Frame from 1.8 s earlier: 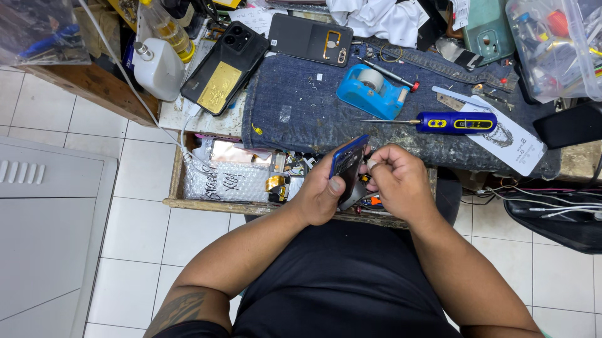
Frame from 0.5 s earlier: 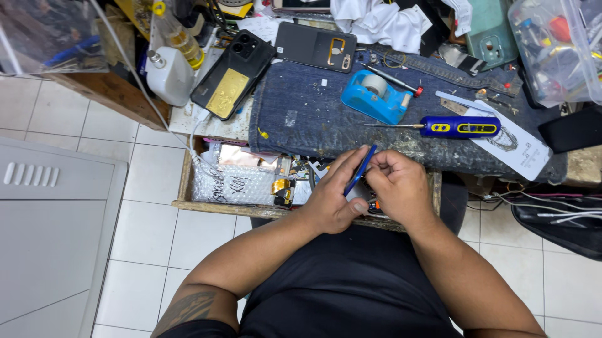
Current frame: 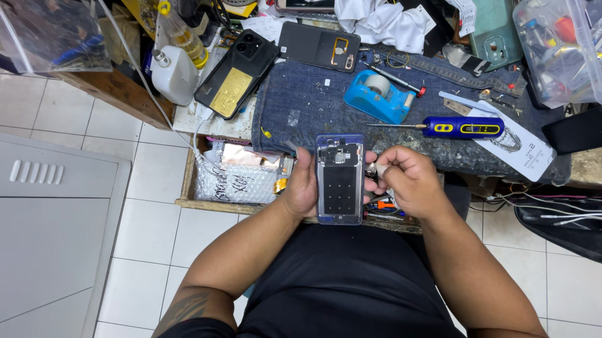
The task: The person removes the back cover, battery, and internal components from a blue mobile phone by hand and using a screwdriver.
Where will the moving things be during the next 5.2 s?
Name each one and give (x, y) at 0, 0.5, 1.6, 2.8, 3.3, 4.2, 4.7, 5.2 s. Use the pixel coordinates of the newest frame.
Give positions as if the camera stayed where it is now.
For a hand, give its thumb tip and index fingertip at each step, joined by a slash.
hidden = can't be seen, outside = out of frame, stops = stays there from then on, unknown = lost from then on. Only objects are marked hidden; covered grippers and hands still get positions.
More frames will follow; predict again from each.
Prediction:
blue phone body with exposed internals: (340, 179) (350, 177) (333, 177) (298, 178) (305, 171) (297, 161) (316, 164) (336, 162)
blue tape dispenser: (380, 97) (380, 97) (380, 97) (373, 89) (448, 66) (456, 69) stops
blue and yellow electric screwdriver: (462, 128) (462, 128) (462, 128) (462, 128) (462, 128) (541, 98) (519, 109) (517, 113)
left hand: (303, 151)/(369, 153) (358, 176)/(366, 150) (340, 173)/(351, 151) (269, 165)/(315, 147) (264, 154)/(316, 137) (247, 147)/(306, 127) (262, 141)/(331, 126) (282, 141)/(352, 125)
right hand: (383, 166)/(379, 166) (375, 168)/(376, 166) (420, 187)/(419, 183) (368, 107)/(382, 66) (440, 78)/(465, 44) (523, 104)/(553, 80) (513, 126)/(537, 107) (363, 196)/(380, 160)

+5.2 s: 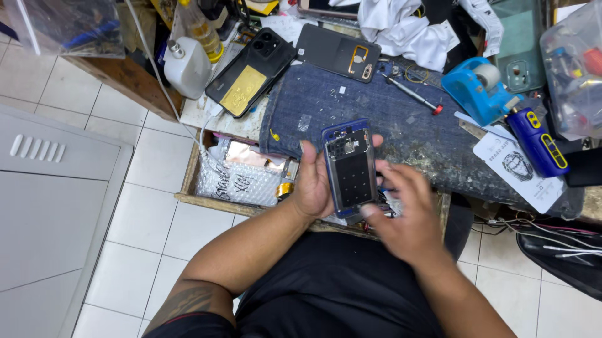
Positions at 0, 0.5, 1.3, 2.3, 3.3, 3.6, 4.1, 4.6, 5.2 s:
blue phone body with exposed internals: (351, 169) (374, 162) (397, 154) (420, 146) (396, 148) (398, 148) (399, 146) (400, 146) (405, 141)
left hand: (299, 142)/(370, 134) (338, 154)/(340, 109) (382, 179)/(374, 124) (298, 141)/(290, 139) (319, 132)/(318, 123) (316, 132)/(315, 125) (317, 137)/(317, 131) (315, 127)/(319, 116) (308, 97)/(304, 79)
right hand: (373, 207)/(394, 172) (401, 196)/(375, 160) (434, 180)/(388, 154) (436, 179)/(434, 135) (415, 181)/(408, 140) (413, 180)/(413, 144) (413, 181)/(414, 148) (427, 181)/(429, 160) (543, 201)/(543, 195)

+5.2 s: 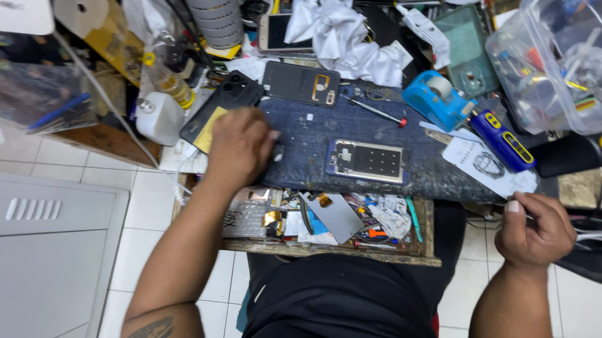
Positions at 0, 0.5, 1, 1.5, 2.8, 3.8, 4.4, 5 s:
blue phone body with exposed internals: (367, 161) (367, 161) (367, 161) (373, 165) (366, 167) (370, 163) (382, 155) (370, 163)
left hand: (270, 136)/(263, 120) (236, 124)/(216, 91) (360, 200)/(366, 169) (370, 193)/(379, 169) (364, 187)/(373, 173) (365, 195)/(377, 173) (299, 186)/(300, 179) (375, 189)/(384, 154)
right hand: (515, 202)/(514, 196) (514, 201)/(512, 197) (401, 191)/(413, 160) (431, 206)/(437, 196) (408, 179)/(408, 174) (406, 149)/(409, 141) (556, 227)/(559, 222) (486, 152)/(519, 131)

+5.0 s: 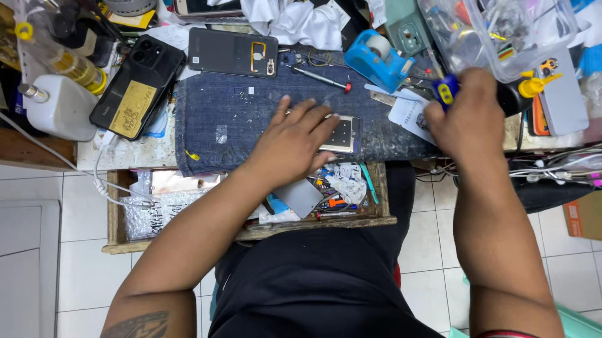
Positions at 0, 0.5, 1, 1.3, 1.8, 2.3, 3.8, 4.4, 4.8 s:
blue and yellow electric screwdriver: (453, 99) (417, 199) (416, 190) (420, 190) (420, 191) (421, 190) (423, 192) (424, 184) (421, 183)
left hand: (329, 159)/(334, 121) (330, 167)/(352, 133) (338, 173)/(350, 130) (340, 172)/(350, 131) (341, 172)/(350, 132) (342, 171)/(351, 130) (345, 178)/(351, 130) stops
right hand: (431, 109)/(459, 83) (402, 198)/(405, 183) (402, 192)/(403, 172) (404, 193)/(405, 173) (403, 195)/(405, 171) (405, 196)/(408, 170) (408, 198)/(409, 170) (408, 190)/(414, 162) (405, 188)/(410, 160)

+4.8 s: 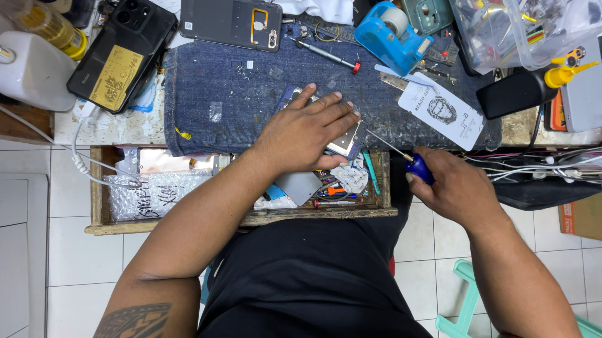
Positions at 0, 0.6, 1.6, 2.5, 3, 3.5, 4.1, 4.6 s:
phone back cover, blue outside and dark inside: (232, 23) (232, 23) (232, 23) (232, 23) (232, 23) (232, 23) (225, 2) (260, 3)
blue and yellow electric screwdriver: (427, 174) (426, 172) (421, 215) (457, 223) (452, 50) (459, 64) (454, 72) (454, 72)
left hand: (345, 165)/(356, 114) (347, 167)/(356, 114) (331, 216)/(329, 199) (220, 194)/(213, 188) (242, 199)/(236, 197) (186, 88)/(185, 81) (211, 11)/outside (252, 48)/(232, 24)
right hand: (410, 179)/(418, 149) (408, 177)/(417, 148) (406, 232)/(403, 192) (439, 232)/(447, 187) (435, 56)/(466, 26) (462, 81)/(481, 67) (454, 118)/(466, 107) (349, 129)/(361, 95)

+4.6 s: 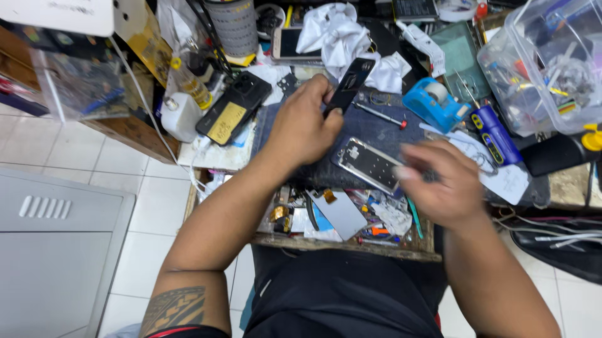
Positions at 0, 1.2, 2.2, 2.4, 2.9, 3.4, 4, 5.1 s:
blue phone body with exposed internals: (373, 166) (372, 182) (374, 177) (374, 178) (374, 179) (375, 180) (373, 175) (371, 177)
phone back cover, blue outside and dark inside: (346, 89) (375, 169) (375, 169) (375, 169) (374, 170) (375, 172) (375, 166) (371, 173)
left hand: (337, 113)/(327, 99) (332, 167)/(332, 156) (337, 195)/(347, 179) (337, 196)/(347, 178) (338, 193)/(347, 174) (338, 193)/(344, 178) (343, 193)/(345, 175) (347, 186)/(335, 186)
right hand: (398, 172)/(409, 148) (387, 190)/(385, 164) (384, 196)/(387, 158) (384, 197)/(387, 158) (382, 198)/(387, 159) (384, 200)/(388, 160) (384, 194)/(392, 155) (383, 207)/(386, 154)

